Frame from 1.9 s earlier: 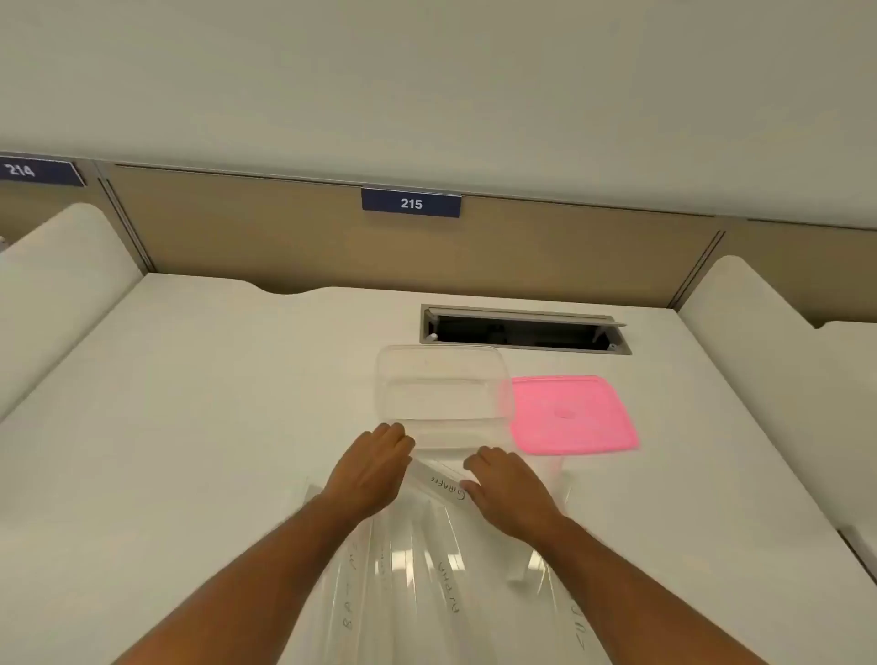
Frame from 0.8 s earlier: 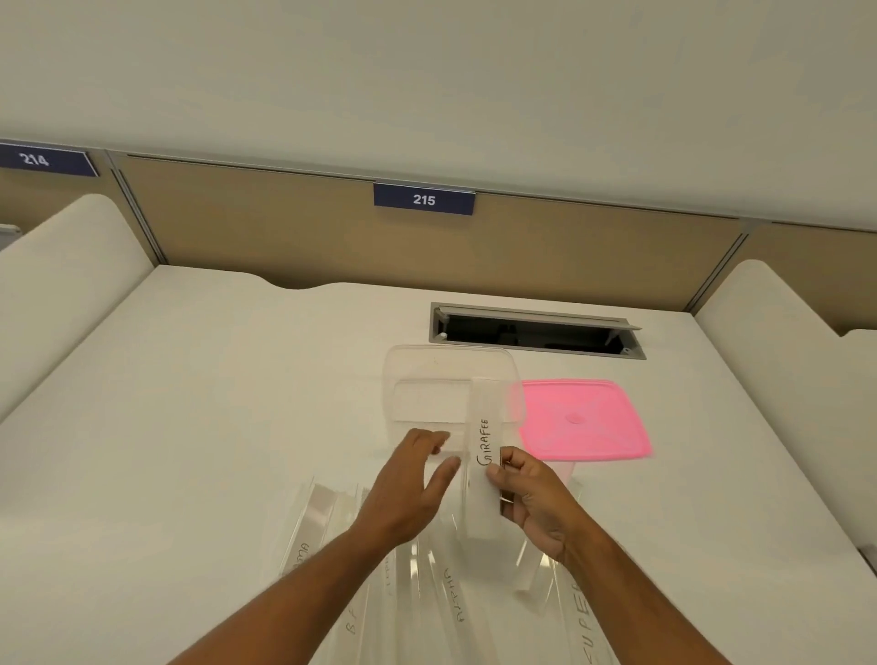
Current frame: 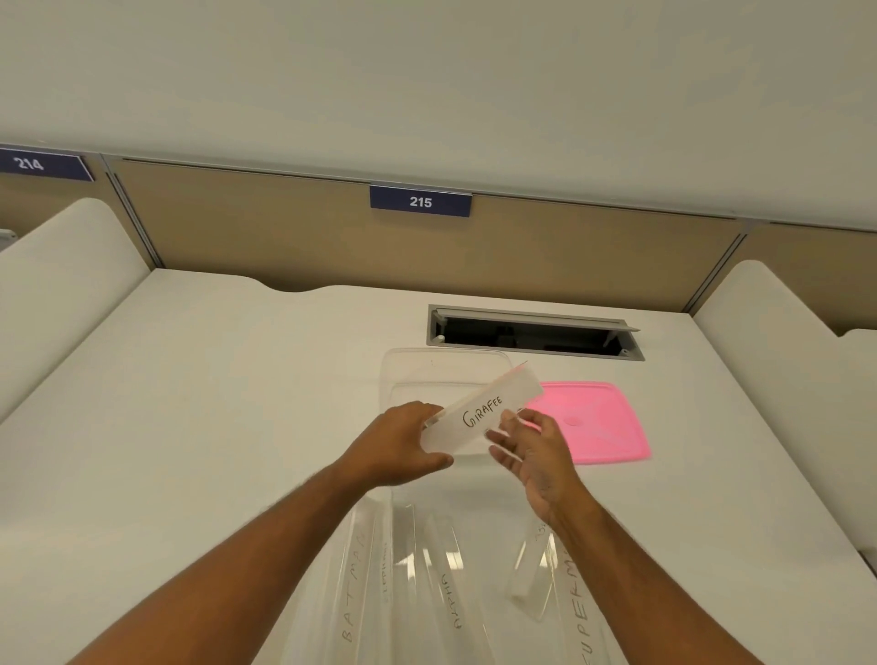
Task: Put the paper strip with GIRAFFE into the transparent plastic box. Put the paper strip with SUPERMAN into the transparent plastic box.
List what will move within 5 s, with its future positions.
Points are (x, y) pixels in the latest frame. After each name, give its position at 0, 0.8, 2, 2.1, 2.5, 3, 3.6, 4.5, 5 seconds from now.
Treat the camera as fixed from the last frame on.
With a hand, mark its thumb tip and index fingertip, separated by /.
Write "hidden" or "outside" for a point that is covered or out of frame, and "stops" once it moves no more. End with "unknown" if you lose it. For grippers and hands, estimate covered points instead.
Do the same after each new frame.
GIRAFFE paper strip: (480, 410) (464, 385) (446, 410) stops
SUPERMAN paper strip: (580, 603) (580, 603) (580, 603) (580, 603) (580, 603) (580, 603) (580, 603) (619, 613) (651, 557)
left hand: (454, 460)/(451, 414) (428, 405)/(434, 360) (396, 412)/(403, 403) (392, 409)/(401, 404) (397, 411)/(403, 403) (445, 393)/(449, 373) (539, 503)/(546, 472) (574, 542)/(575, 542) (625, 564)/(585, 529)
right hand: (501, 414)/(510, 412) (501, 388)/(496, 365) (483, 410)/(489, 407) (483, 411)/(488, 405) (480, 415)/(488, 404) (499, 387)/(489, 391) (561, 462)/(556, 446) (582, 533)/(570, 538) (645, 503)/(635, 512)

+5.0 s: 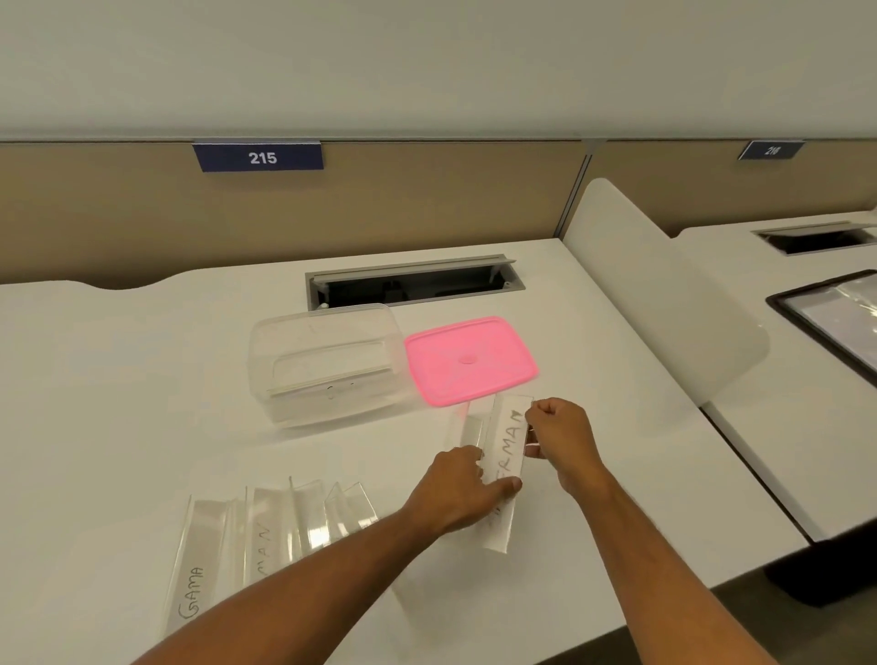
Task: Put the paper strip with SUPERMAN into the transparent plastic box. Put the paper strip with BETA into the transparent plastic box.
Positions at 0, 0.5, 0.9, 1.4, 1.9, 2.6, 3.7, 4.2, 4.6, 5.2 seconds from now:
SUPERMAN paper strip: (507, 470) (492, 413) (462, 409) (399, 351) (333, 316) (336, 352) (334, 357) stops
BETA paper strip: (463, 428) (463, 428) (463, 428) (463, 428) (463, 428) (463, 428) (463, 428) (463, 428) (463, 428) (449, 441)
left hand: (518, 477)/(486, 456) (486, 449)/(459, 429) (440, 434)/(431, 394) (365, 372)/(370, 331) (302, 333)/(294, 302) (279, 355)/(285, 349) (289, 356)/(293, 354) (349, 364)/(350, 353) (428, 433)/(415, 417) (458, 472)/(421, 462)
right hand: (531, 418)/(524, 428) (535, 404)/(525, 394) (482, 428)/(476, 369) (431, 365)/(421, 314) (371, 326)/(371, 293) (374, 330)/(365, 330) (370, 342)/(365, 342) (408, 335)/(414, 337) (448, 384)/(462, 380) (476, 417)/(467, 414)

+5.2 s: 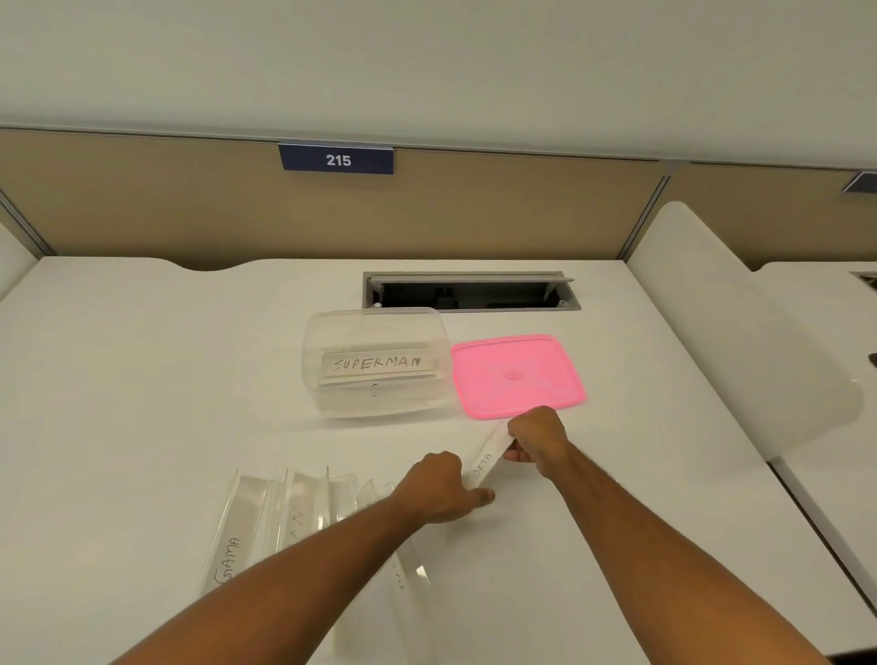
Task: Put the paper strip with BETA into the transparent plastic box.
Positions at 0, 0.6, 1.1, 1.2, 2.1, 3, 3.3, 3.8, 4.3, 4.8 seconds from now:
BETA paper strip: (486, 457) (485, 441) (462, 424) (455, 415) (392, 330) (381, 347) (379, 354) stops
left hand: (491, 489)/(455, 473) (466, 471)/(441, 441) (434, 446)/(428, 404) (423, 434)/(421, 390) (359, 351)/(363, 315) (343, 359)/(336, 339) (334, 360)/(332, 347) (330, 358)/(334, 353) (352, 351)/(348, 345) (372, 392)/(375, 367)
right hand: (516, 435)/(506, 431) (532, 427)/(532, 399) (491, 447)/(480, 402) (482, 438)/(475, 405) (422, 346)/(420, 310) (419, 339)/(412, 330) (421, 342)/(411, 340) (419, 348)/(408, 343) (417, 342)/(409, 341) (403, 353)/(408, 358)

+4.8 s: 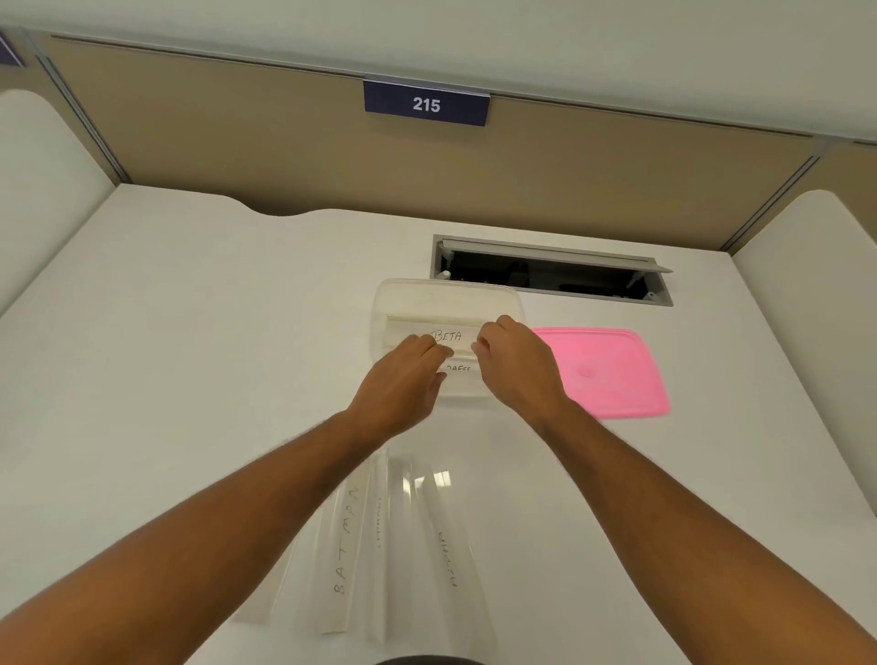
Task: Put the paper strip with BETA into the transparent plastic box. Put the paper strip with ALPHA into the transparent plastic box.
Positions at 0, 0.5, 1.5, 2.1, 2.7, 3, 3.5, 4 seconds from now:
ALPHA paper strip: (449, 559) (449, 559) (465, 508) (481, 425) (483, 416) (478, 407) (472, 356) (456, 320)
left hand: (442, 375)/(448, 349) (406, 454)/(443, 454) (462, 443)/(462, 424) (473, 452)/(457, 411) (460, 451)/(455, 408) (453, 438)/(456, 390) (443, 381)/(452, 327) (423, 339)/(425, 299)
right hand: (480, 337)/(484, 343) (461, 438)/(461, 444) (501, 455)/(495, 452) (536, 422)/(526, 412) (511, 407)/(520, 369) (507, 430)/(505, 372) (504, 381)/(513, 334) (489, 335)/(497, 307)

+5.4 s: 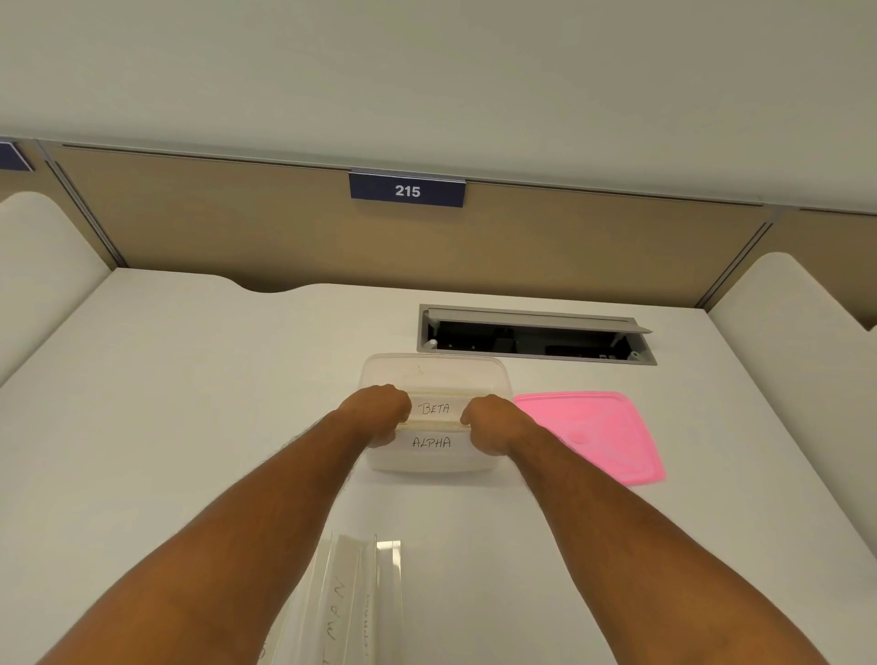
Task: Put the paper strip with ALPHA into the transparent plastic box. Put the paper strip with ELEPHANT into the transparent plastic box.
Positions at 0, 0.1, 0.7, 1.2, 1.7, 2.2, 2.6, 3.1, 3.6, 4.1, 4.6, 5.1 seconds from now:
ELEPHANT paper strip: (369, 617) (369, 617) (369, 617) (369, 617) (372, 629) (404, 581) (441, 515) (458, 500) (464, 486) (460, 436) (451, 404) (445, 382)
left hand: (385, 427)/(399, 415) (385, 426)/(398, 416) (407, 406)/(406, 417) (385, 454)/(394, 465) (379, 495)/(380, 512) (395, 499)/(396, 506) (432, 540)/(414, 517) (430, 549)/(421, 501) (426, 527)/(430, 477) (420, 466)/(426, 416) (411, 428)/(413, 384) (404, 392)/(409, 356)
right hand: (489, 427)/(473, 425) (490, 427)/(473, 427) (467, 422)/(450, 410) (412, 481)/(399, 464) (372, 554)/(379, 554) (445, 526)/(440, 527) (492, 503)/(484, 499) (511, 488)/(523, 477) (491, 519)/(490, 459) (488, 473)/(492, 423) (477, 429)/(485, 383) (474, 393)/(477, 363)

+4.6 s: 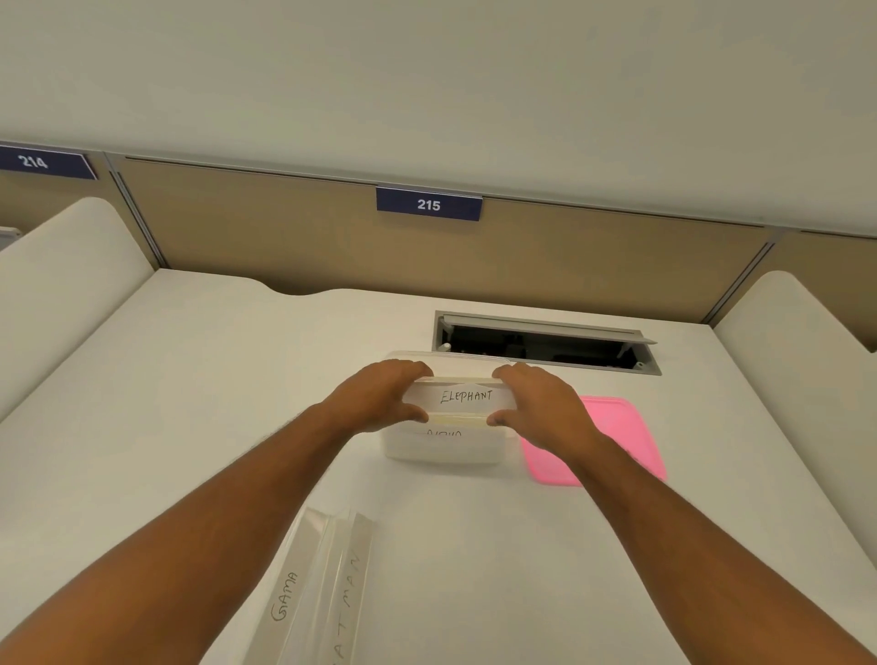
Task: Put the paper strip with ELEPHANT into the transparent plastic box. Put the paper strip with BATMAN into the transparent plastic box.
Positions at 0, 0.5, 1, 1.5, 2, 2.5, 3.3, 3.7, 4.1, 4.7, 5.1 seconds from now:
ELEPHANT paper strip: (463, 398) (458, 378) (453, 391) (450, 400) stops
BATMAN paper strip: (348, 603) (348, 603) (348, 603) (348, 603) (348, 603) (348, 603) (354, 605) (365, 590) (379, 553) (447, 488) (450, 464)
left hand: (427, 415)/(430, 376) (420, 385)/(425, 353) (401, 384)/(415, 371) (399, 385)/(410, 383) (406, 390)/(415, 383) (393, 410)/(405, 395) (379, 531)/(347, 514) (406, 523)/(387, 499) (432, 518)/(433, 484) (414, 543)/(413, 481) (418, 504)/(421, 452)
right hand: (487, 418)/(496, 377) (485, 389)/(488, 361) (491, 384)/(489, 382) (492, 393)/(482, 394) (489, 395)/(477, 393) (480, 415)/(463, 405) (394, 498)/(393, 488) (424, 505)/(406, 493) (442, 507)/(421, 494) (505, 474)/(489, 467) (492, 472)/(495, 445)

